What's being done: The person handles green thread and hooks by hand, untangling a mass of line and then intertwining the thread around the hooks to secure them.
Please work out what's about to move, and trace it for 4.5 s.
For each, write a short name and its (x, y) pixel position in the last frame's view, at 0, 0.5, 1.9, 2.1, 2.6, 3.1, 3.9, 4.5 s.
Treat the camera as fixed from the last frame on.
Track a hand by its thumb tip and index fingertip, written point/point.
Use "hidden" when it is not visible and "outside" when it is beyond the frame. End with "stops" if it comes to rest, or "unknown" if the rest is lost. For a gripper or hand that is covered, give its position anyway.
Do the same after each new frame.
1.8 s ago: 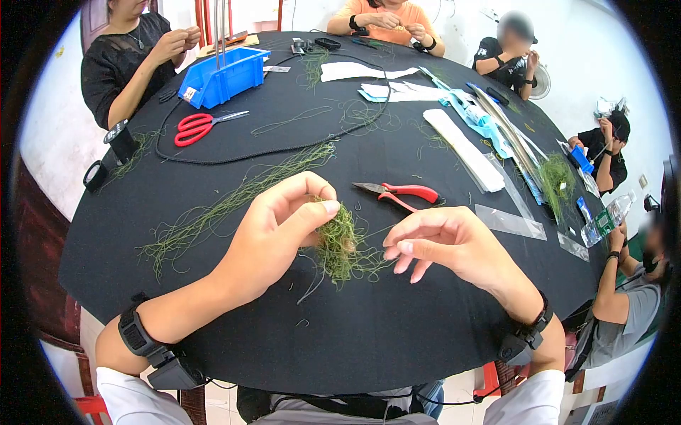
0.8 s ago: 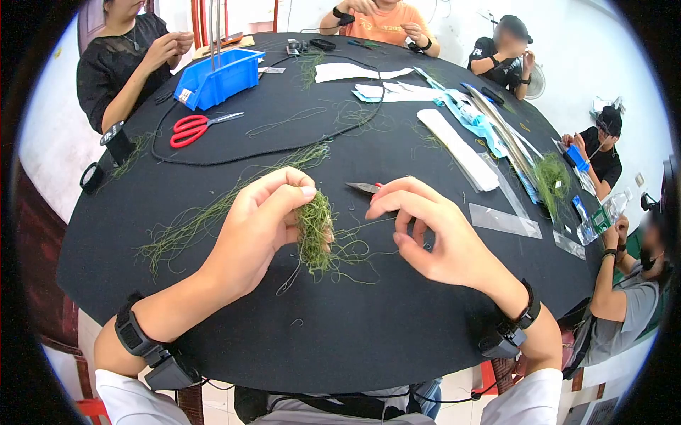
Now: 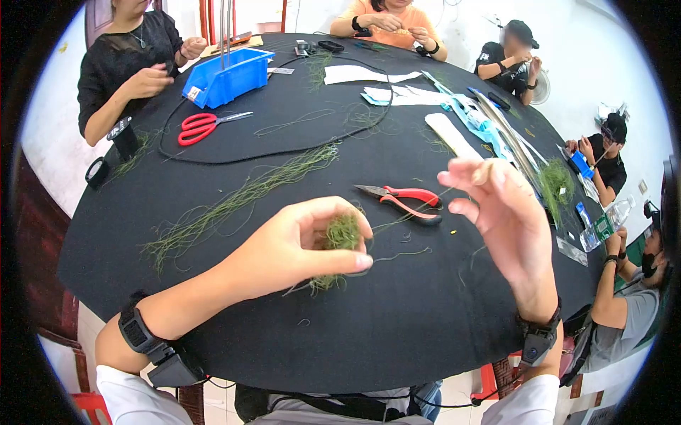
tangled clump of green thread with hooks: (339, 242) (362, 252) (358, 192) (354, 191) (359, 195) stops
left hand: (364, 257)/(365, 240) (369, 275)/(378, 253) (346, 214)/(345, 194) (342, 210)/(342, 191) (351, 212)/(347, 193) (348, 207)/(346, 182) (352, 209)/(351, 190) (345, 221)/(354, 203)
right hand: (505, 169)/(475, 181) (447, 217)/(438, 229) (372, 207)/(367, 188) (374, 211)/(367, 193) (374, 209)/(364, 194) (375, 206)/(365, 196) (371, 217)/(362, 199) (379, 214)/(368, 201)

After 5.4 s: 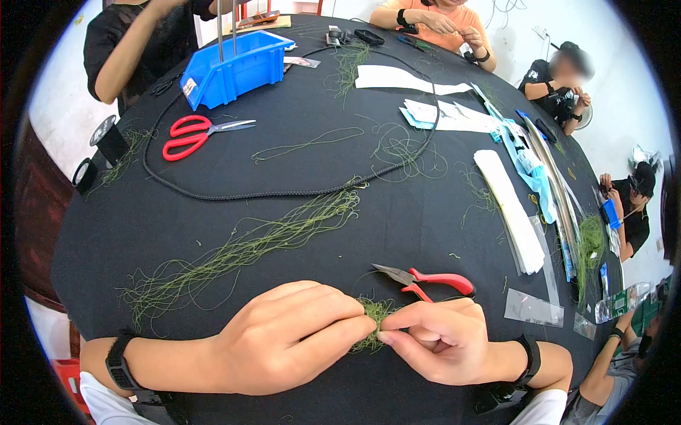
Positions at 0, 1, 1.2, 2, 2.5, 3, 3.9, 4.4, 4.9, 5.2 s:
tangled clump of green thread with hooks: (373, 322) (370, 326) (374, 329) (374, 331) (374, 332) (373, 330) (371, 337) (369, 339) (366, 336) (368, 331)
left hand: (353, 337)/(368, 323) (359, 340)/(368, 319) (357, 335)/(366, 317) (360, 336)/(367, 323) (367, 343)/(368, 322) (363, 342)/(368, 320) (358, 344)/(365, 312) (358, 340)/(360, 305) (359, 344)/(362, 312) (358, 339)/(360, 311)

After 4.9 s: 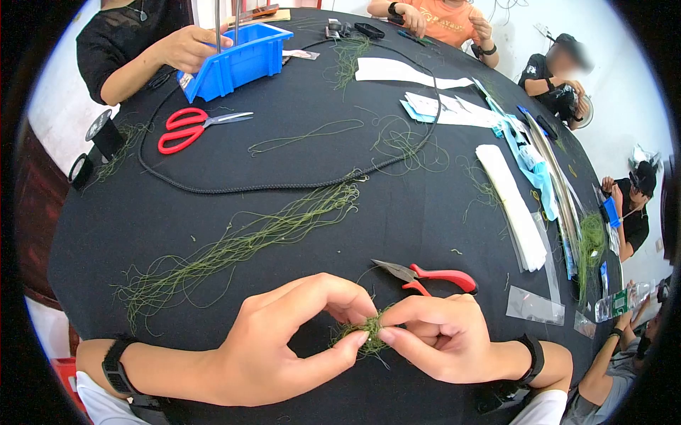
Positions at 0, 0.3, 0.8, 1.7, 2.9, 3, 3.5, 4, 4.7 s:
tangled clump of green thread with hooks: (366, 336) (368, 330) (366, 324) (375, 328) (373, 335) (373, 334) (373, 341) (382, 351) (380, 348)
left hand: (359, 344)/(363, 311) (357, 339)/(360, 310) (359, 334)/(362, 305) (357, 330)/(359, 318) (357, 334)/(359, 319) (355, 332)/(357, 317) (363, 334)/(365, 326) (364, 342)/(373, 328) (362, 344)/(366, 328)
right hand: (381, 335)/(381, 332) (385, 332)/(389, 325) (398, 347)/(385, 327) (404, 334)/(392, 322) (404, 344)/(394, 319) (408, 350)/(395, 321) (397, 337)/(388, 334) (404, 337)/(399, 329) (395, 337)/(397, 325)

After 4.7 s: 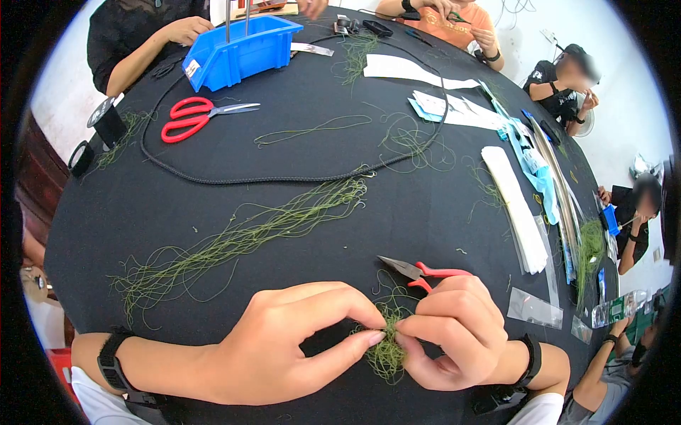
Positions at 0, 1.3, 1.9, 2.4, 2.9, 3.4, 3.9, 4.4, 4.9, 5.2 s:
tangled clump of green thread with hooks: (387, 346) (389, 336) (382, 332) (389, 331) (385, 336) (382, 335) (374, 334) (364, 335) (359, 333) (358, 330)

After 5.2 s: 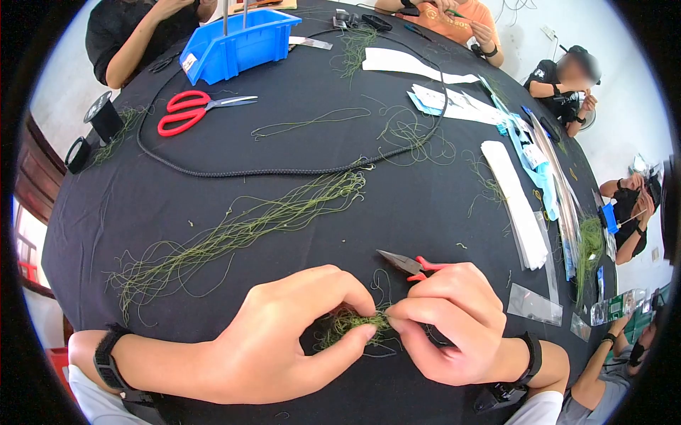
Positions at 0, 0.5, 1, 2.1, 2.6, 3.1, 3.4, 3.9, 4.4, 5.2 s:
tangled clump of green thread with hooks: (356, 326) (357, 329) (356, 322) (360, 325) (360, 331) (362, 332) (363, 332) (362, 335) (367, 330) (370, 321)
left hand: (364, 338)/(366, 316) (365, 337)/(366, 321) (368, 338)/(371, 313) (367, 336)/(368, 314) (361, 324)/(364, 315) (367, 326)/(368, 312) (368, 338)/(367, 318) (363, 340)/(364, 325) (362, 340)/(365, 313) (365, 341)/(376, 296)
right hand: (400, 320)/(398, 312) (401, 323)/(397, 319) (401, 320)/(397, 315) (403, 319)/(396, 315) (396, 318)/(390, 315) (400, 318)/(396, 313) (398, 320)/(393, 315) (397, 330)/(390, 320) (401, 325)/(404, 318) (429, 322)/(430, 316)

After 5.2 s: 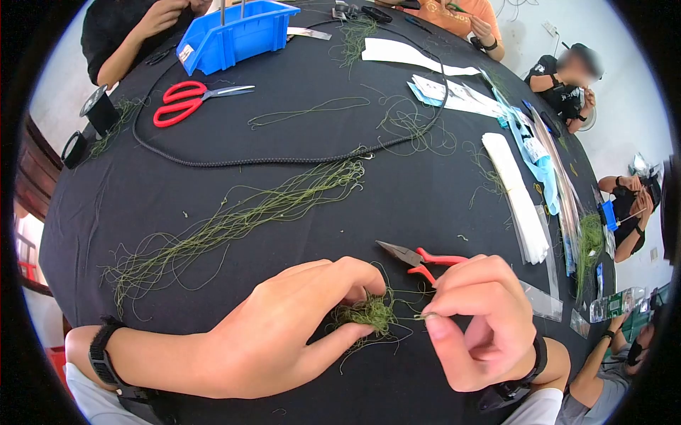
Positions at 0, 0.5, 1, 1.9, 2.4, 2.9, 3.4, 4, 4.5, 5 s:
tangled clump of green thread with hooks: (369, 314) (378, 316) (380, 322) (376, 320) (368, 304) (366, 294) (368, 291) (368, 292) (369, 302) (368, 304)
left hand: (365, 336)/(376, 289) (364, 339)/(378, 289) (363, 341)/(384, 294) (376, 339)/(373, 300) (354, 314)/(362, 285) (356, 312)/(356, 283) (351, 311)/(359, 283) (349, 301)/(360, 274) (357, 317)/(367, 285) (354, 314)/(372, 285)
right hand: (431, 316)/(433, 310) (530, 290)/(529, 277) (546, 279)/(545, 273) (512, 263)/(502, 262) (399, 365)/(380, 355) (419, 292)/(414, 274) (449, 294)/(442, 278) (500, 280)/(505, 280) (560, 192)/(561, 195) (574, 183)/(576, 184)

